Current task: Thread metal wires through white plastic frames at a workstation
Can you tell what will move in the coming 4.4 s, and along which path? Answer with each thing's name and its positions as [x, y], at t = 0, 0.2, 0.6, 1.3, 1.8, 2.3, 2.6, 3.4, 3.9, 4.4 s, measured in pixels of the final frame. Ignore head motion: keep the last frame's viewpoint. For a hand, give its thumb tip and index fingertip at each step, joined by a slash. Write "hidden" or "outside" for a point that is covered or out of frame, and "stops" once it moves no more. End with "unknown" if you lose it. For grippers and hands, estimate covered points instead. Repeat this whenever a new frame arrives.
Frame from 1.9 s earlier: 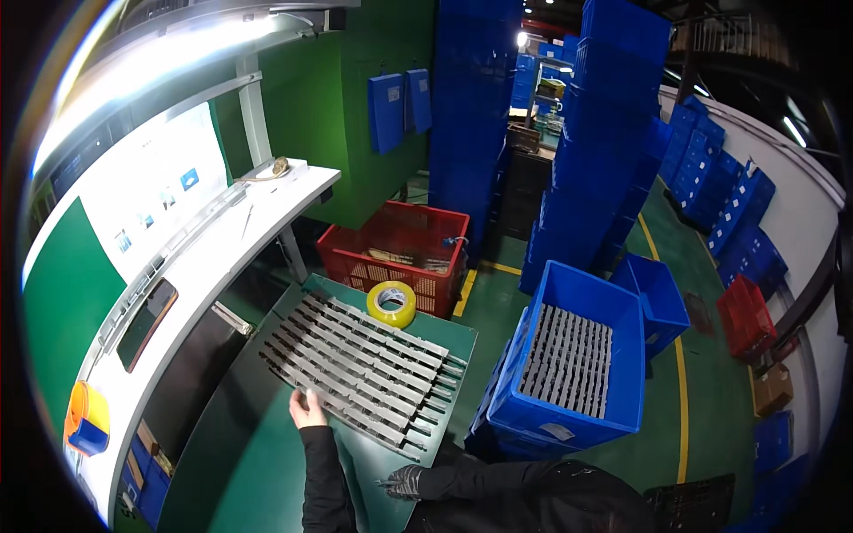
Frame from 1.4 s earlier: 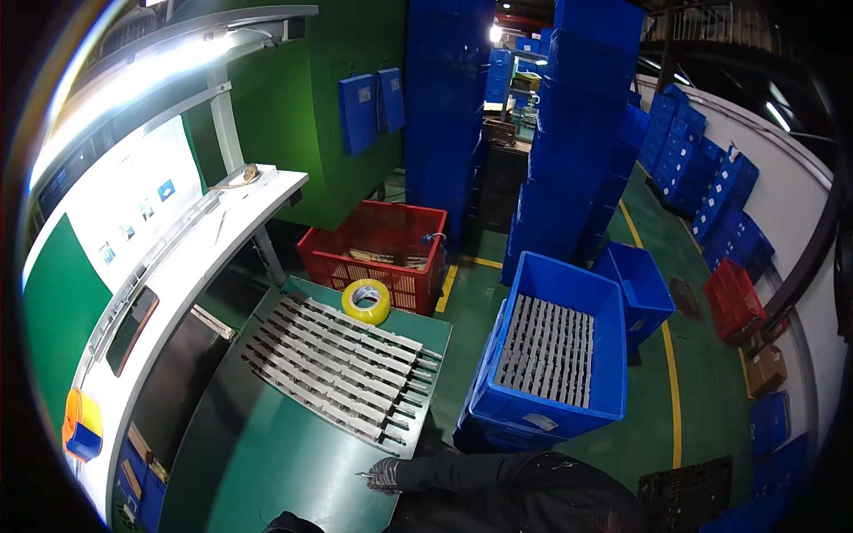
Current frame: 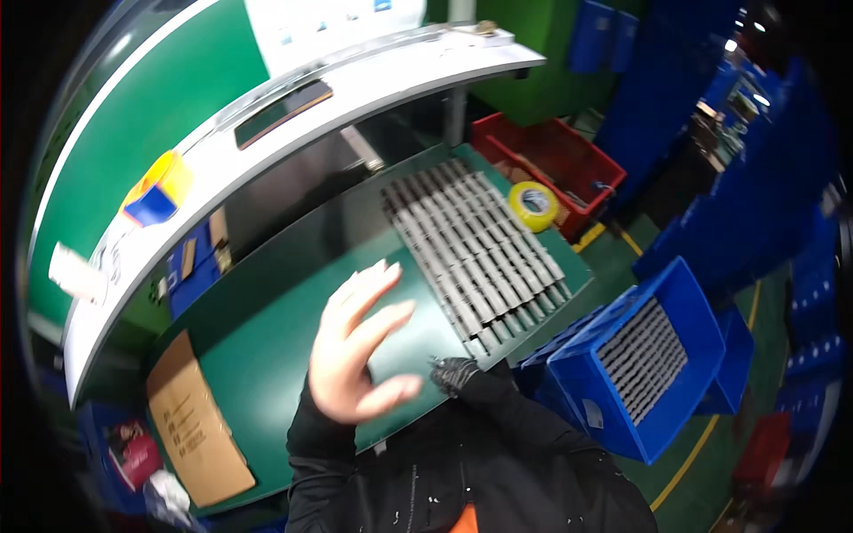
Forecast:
small metal trimming knife: [439, 364] [449, 367] [448, 365] [442, 374] [443, 376] [443, 373] [446, 370] [438, 355] [400, 332] [350, 353]
left hand: [427, 382]/[409, 306] [372, 367]/[341, 335] [370, 372]/[335, 334] [430, 272]/[419, 263] [421, 267]/[403, 265] [394, 324]/[365, 307] [388, 346]/[361, 309] [396, 352]/[367, 312] [379, 322]/[367, 317] [392, 325]/[368, 324]
right hand: [433, 376]/[433, 380] [441, 373]/[440, 378] [442, 372]/[444, 377] [437, 380]/[439, 385] [436, 386]/[440, 383] [437, 380]/[439, 384] [440, 379]/[440, 382] [432, 365]/[431, 366] [387, 355]/[397, 352] [360, 347]/[352, 335]

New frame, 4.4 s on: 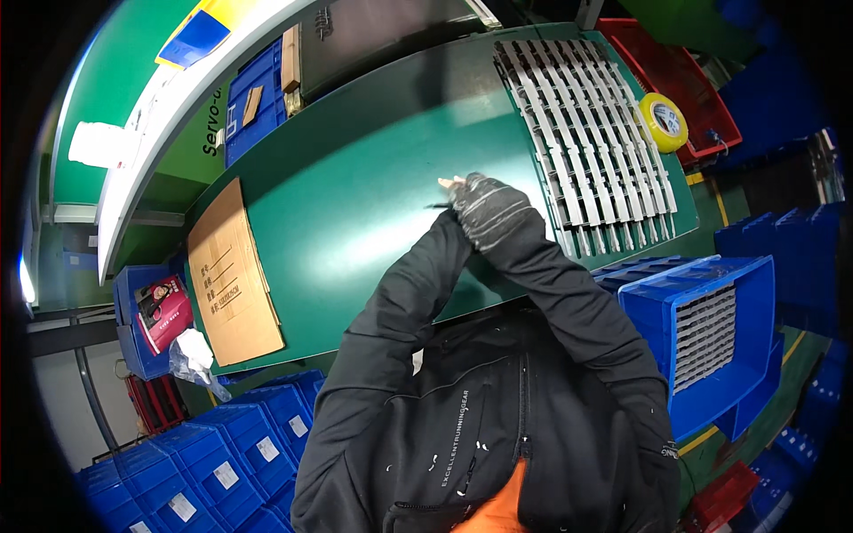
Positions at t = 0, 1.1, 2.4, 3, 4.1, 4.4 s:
small metal trimming knife: [445, 205] hidden [491, 255] [570, 150] [583, 136] [595, 130]
left hand: [490, 190]/[464, 181] [552, 169]/[564, 160] [482, 491]/[495, 469] [566, 248]/[554, 216] [558, 289]/[567, 283] [558, 254]/[561, 237]
right hand: [460, 202]/[454, 186] [506, 211]/[482, 220] [482, 309]/[464, 308] [540, 156]/[547, 147] [573, 109]/[571, 115] [581, 113]/[574, 113]

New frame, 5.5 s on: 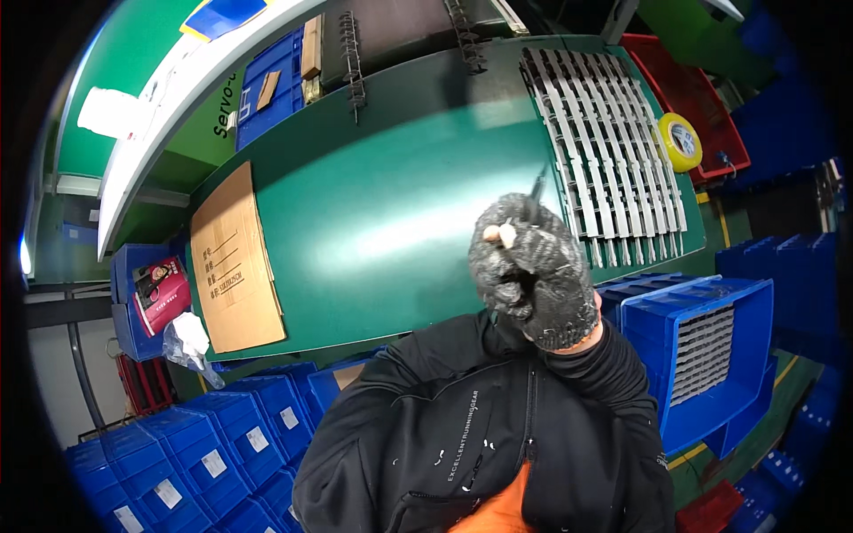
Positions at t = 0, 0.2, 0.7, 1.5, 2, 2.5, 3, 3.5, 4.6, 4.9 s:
small metal trimming knife: [534, 200] [612, 179] [630, 169] [568, 252] [558, 262] [525, 297] [547, 202] [545, 208] [522, 252] [518, 236]
long white plastic finned frame: [353, 64] [353, 64] [353, 64] [408, 47] [411, 117] [420, 228] [405, 274] [407, 276] [442, 253] [444, 256]
long white plastic finned frame: [464, 33] [464, 33] [464, 33] [464, 33] [456, 117] [462, 197] stops
left hand: [558, 307]/[589, 292] [559, 313]/[589, 282] [491, 211]/[492, 204] [470, 115]/[473, 101] [469, 228]/[458, 217] [438, 234]/[409, 216] [453, 318]/[457, 292] [478, 285]/[494, 270] [457, 280]/[475, 269] [459, 285]/[479, 268]
right hand: [516, 234]/[489, 216] [577, 189]/[567, 168] [630, 149]/[614, 141] [557, 253]/[551, 251] [565, 249]/[550, 248] [526, 286]/[517, 290] [520, 212]/[510, 205] [513, 224]/[505, 226] [532, 256]/[528, 254] [527, 245]/[524, 243]

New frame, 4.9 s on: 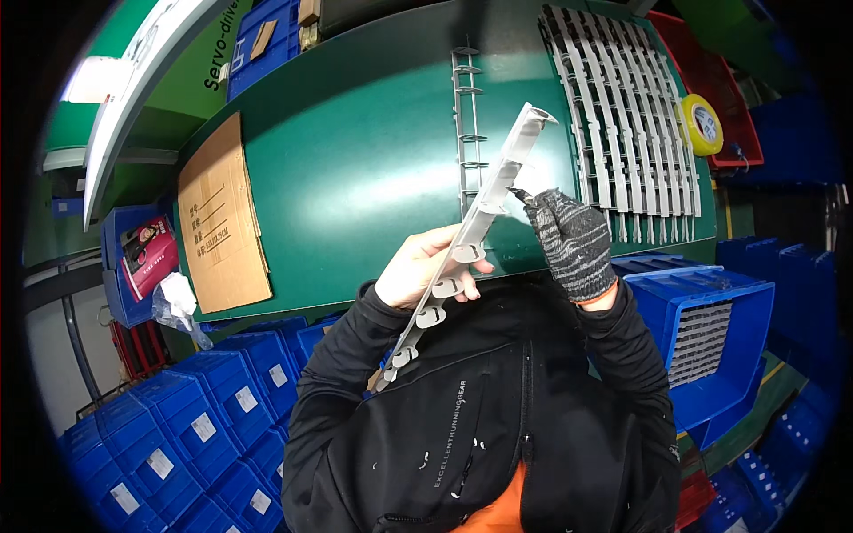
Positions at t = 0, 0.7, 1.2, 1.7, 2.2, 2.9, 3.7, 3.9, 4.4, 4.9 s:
small metal trimming knife: [528, 200] [502, 233] [575, 195] [635, 142] [554, 203] [550, 212] [535, 188] [530, 179] [494, 203] [488, 250]
long white plastic finned frame: [467, 240] [464, 237] [472, 246] [532, 208] [530, 210] [519, 205] [498, 189] [532, 164] [514, 104] [527, 96]
left hand: [459, 249]/[481, 231] [460, 249]/[478, 226] [468, 242]/[494, 238] [463, 259]/[483, 242] [469, 252]/[492, 234] [470, 247]/[483, 250] [490, 235]/[482, 226] [488, 239]/[485, 213] [443, 209]/[455, 217] [456, 206]/[451, 210]
right hand: [537, 210]/[534, 208] [513, 244]/[522, 238] [570, 195]/[536, 198] [615, 137]/[584, 141] [562, 205]/[549, 213] [557, 212]/[545, 225] [528, 205]/[528, 203] [524, 195]/[521, 190] [509, 217]/[500, 206] [494, 248]/[488, 275]

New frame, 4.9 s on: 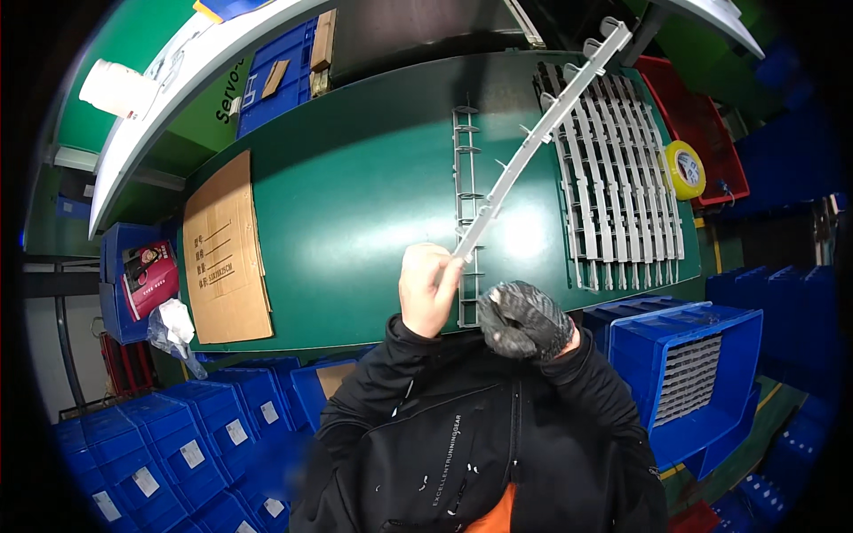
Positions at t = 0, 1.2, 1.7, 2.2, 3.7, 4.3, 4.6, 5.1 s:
small metal trimming knife: [485, 301] [454, 277] [445, 271] [462, 244] [464, 273] [470, 275] [468, 277] [500, 254]
long white plastic finned frame: [522, 157] [446, 206] [436, 212] [419, 215] [411, 207] stops
long white plastic finned frame: [467, 211] [467, 211] [467, 211] [472, 214] [416, 319] [416, 327] stops
left hand: [456, 260]/[451, 263] [395, 251]/[432, 250] [386, 250]/[425, 249] [410, 269]/[417, 259] [444, 253]/[454, 259] [445, 261]/[456, 267] [449, 261]/[460, 268] [452, 266]/[463, 267]
right hand: [491, 299]/[485, 323] [460, 284]/[459, 282] [453, 278]/[450, 277] [462, 254]/[478, 240] [469, 286]/[476, 285] [476, 288]/[477, 290] [471, 292]/[469, 287] [498, 264]/[498, 274]

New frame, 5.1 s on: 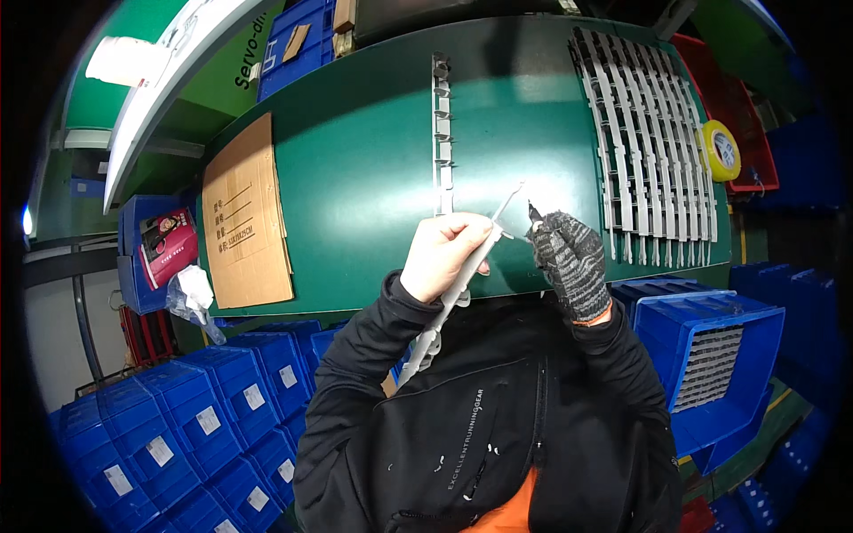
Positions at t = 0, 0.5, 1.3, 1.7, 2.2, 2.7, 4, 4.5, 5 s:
small metal trimming knife: [536, 217] [534, 216] hidden hidden [521, 224] [542, 208] [545, 214] [521, 192] [567, 180]
long white plastic finned frame: [449, 293] [476, 231] [453, 209] [494, 240] [477, 230] [476, 233] [470, 232] [485, 222] [477, 230]
left hand: [484, 227]/[495, 230] [477, 234]/[475, 232] [256, 245]/[284, 271] [435, 211]/[468, 209] [476, 194]/[509, 216] [475, 197]/[507, 212] [458, 185]/[476, 205] [485, 205]/[478, 221] [485, 206]/[478, 222]
right hand: [534, 228]/[533, 239] [514, 232]/[509, 239] [583, 174]/[570, 181] [546, 174]/[540, 168] [529, 237]/[538, 232] [547, 221]/[556, 221] [552, 226]/[548, 229] [534, 205]/[539, 200] [562, 196]/[543, 207]

